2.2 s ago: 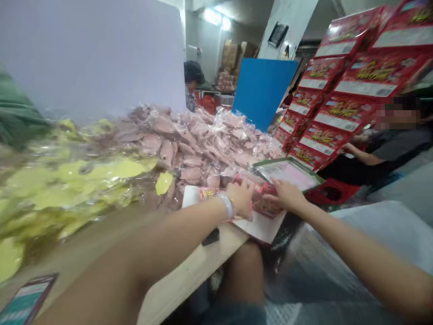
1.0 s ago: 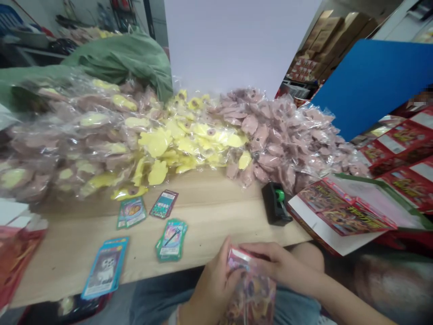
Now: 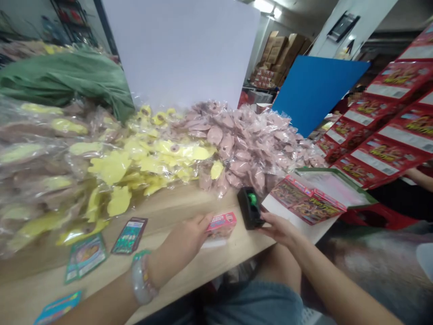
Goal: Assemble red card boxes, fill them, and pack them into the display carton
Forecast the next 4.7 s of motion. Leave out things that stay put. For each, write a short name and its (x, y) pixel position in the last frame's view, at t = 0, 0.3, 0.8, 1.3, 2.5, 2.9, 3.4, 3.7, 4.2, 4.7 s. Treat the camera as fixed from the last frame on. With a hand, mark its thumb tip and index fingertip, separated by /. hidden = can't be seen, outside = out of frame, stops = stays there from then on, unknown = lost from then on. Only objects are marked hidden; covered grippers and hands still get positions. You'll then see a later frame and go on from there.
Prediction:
red card box: (218, 227) (221, 228) (223, 230) (201, 229) (209, 229) (204, 218) (188, 217) (198, 223) (199, 233) (202, 254)
bunch of trading cards: hidden hidden hidden hidden (267, 191) (230, 151) (255, 151) (264, 205) (262, 223) hidden
bagged pink toy: hidden hidden hidden hidden hidden hidden (236, 161) (233, 205) (232, 225) hidden
left hand: (208, 230)/(215, 214) (207, 228)/(221, 212) (217, 244)/(224, 222) (85, 264)/(87, 256) (212, 254)/(232, 230) (215, 229)/(215, 198) (206, 230)/(192, 193) (220, 238)/(206, 198) (222, 251)/(210, 207) (229, 273)/(208, 220)
right hand: (260, 217)/(262, 219) (252, 232)/(256, 242) (229, 241)/(237, 242) (148, 227)/(154, 218) (273, 189)/(270, 192) (234, 144)/(231, 149) (255, 146)/(254, 151) (265, 202)/(265, 201) (264, 227)/(259, 219) (212, 266)/(204, 251)

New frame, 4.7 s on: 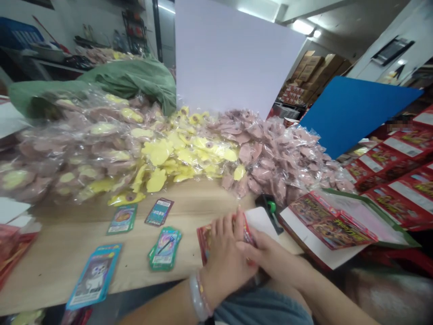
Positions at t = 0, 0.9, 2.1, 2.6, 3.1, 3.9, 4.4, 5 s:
red card box: (227, 239) (239, 316) outside (240, 223) (238, 214) hidden hidden (354, 232)
red card box: outside outside outside outside outside outside (135, 234) (279, 204)
left hand: (251, 262)/(238, 211) (230, 321)/(217, 286) outside/(207, 258) (230, 229)/(242, 217) (235, 218)/(244, 210) (131, 211)/(130, 188) unknown
right hand: (246, 243)/(236, 232) (252, 277)/(234, 269) (230, 286)/(216, 293) (285, 225)/(285, 223) unknown

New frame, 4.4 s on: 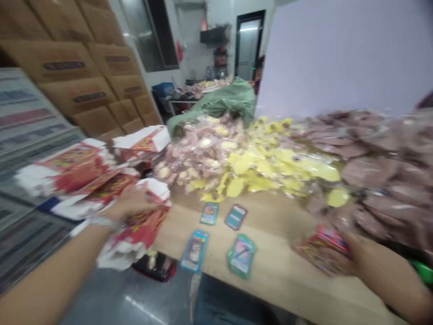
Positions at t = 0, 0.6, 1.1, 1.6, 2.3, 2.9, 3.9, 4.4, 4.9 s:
red card box: (222, 229) outside outside outside outside outside (340, 267) (306, 252) (309, 249)

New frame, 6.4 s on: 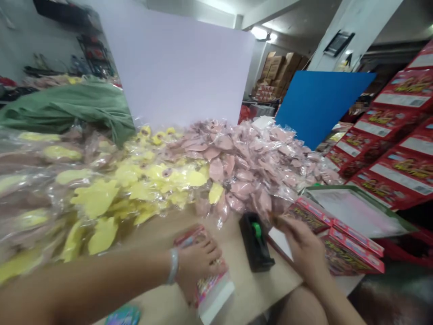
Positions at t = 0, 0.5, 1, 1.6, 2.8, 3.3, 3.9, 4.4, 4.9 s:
red card box: (203, 267) (192, 239) (155, 264) (156, 292) outside outside outside outside outside
bunch of trading cards: (279, 221) (225, 154) (219, 135) (200, 298) hidden hidden hidden hidden hidden
left hand: (194, 306)/(230, 268) (191, 263)/(183, 214) (170, 285)/(153, 229) (187, 320)/(172, 255) outside outside outside outside outside
right hand: (283, 225)/(278, 220) (226, 160)/(219, 157) (221, 126)/(221, 133) (211, 279)/(217, 291) outside outside outside outside (272, 273)/(274, 258)

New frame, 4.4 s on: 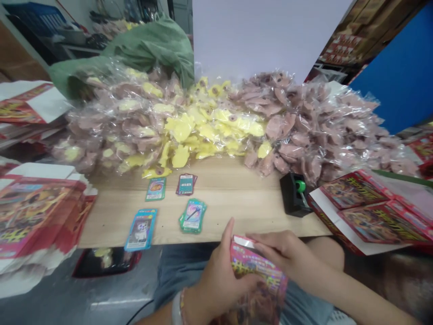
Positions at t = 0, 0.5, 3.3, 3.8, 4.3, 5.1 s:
red card box: (256, 280) (249, 217) (344, 191) (341, 194) stops
red card box: (28, 213) hidden (367, 227) (283, 225) (264, 247) (261, 271)
left hand: (255, 279)/(228, 221) (245, 208)/(265, 200) (369, 249)/(351, 228) (277, 220)/(262, 206) (253, 231)/(238, 206) (258, 255)/(260, 223)
right hand: (254, 243)/(243, 249) (316, 207)/(317, 201) (355, 183)/(369, 165) (286, 232)/(268, 226) (272, 223)/(253, 218) (265, 271)/(245, 238)

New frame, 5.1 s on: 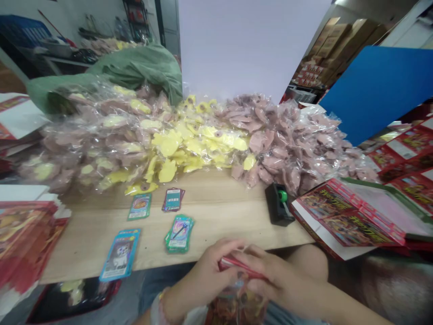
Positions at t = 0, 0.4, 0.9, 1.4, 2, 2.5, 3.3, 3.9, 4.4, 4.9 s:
red card box: (242, 291) (240, 290) (243, 286) (266, 210) (269, 204) (235, 209) (234, 206) (241, 204) (244, 211) (191, 174)
bunch of trading cards: hidden hidden hidden hidden hidden hidden hidden (278, 187) (249, 178) (209, 127)
left hand: (244, 273)/(245, 238) (236, 269)/(245, 237) (237, 263)/(246, 246) (253, 211)/(262, 203) unknown
right hand: (250, 289)/(231, 255) (250, 265)/(238, 252) (247, 264)/(231, 260) (287, 208)/(289, 211) (265, 208)/(260, 222) (232, 199)/(237, 196) (181, 246)/(174, 249) (286, 187)/(284, 188) (259, 176)/(257, 178) (216, 127)/(214, 131)

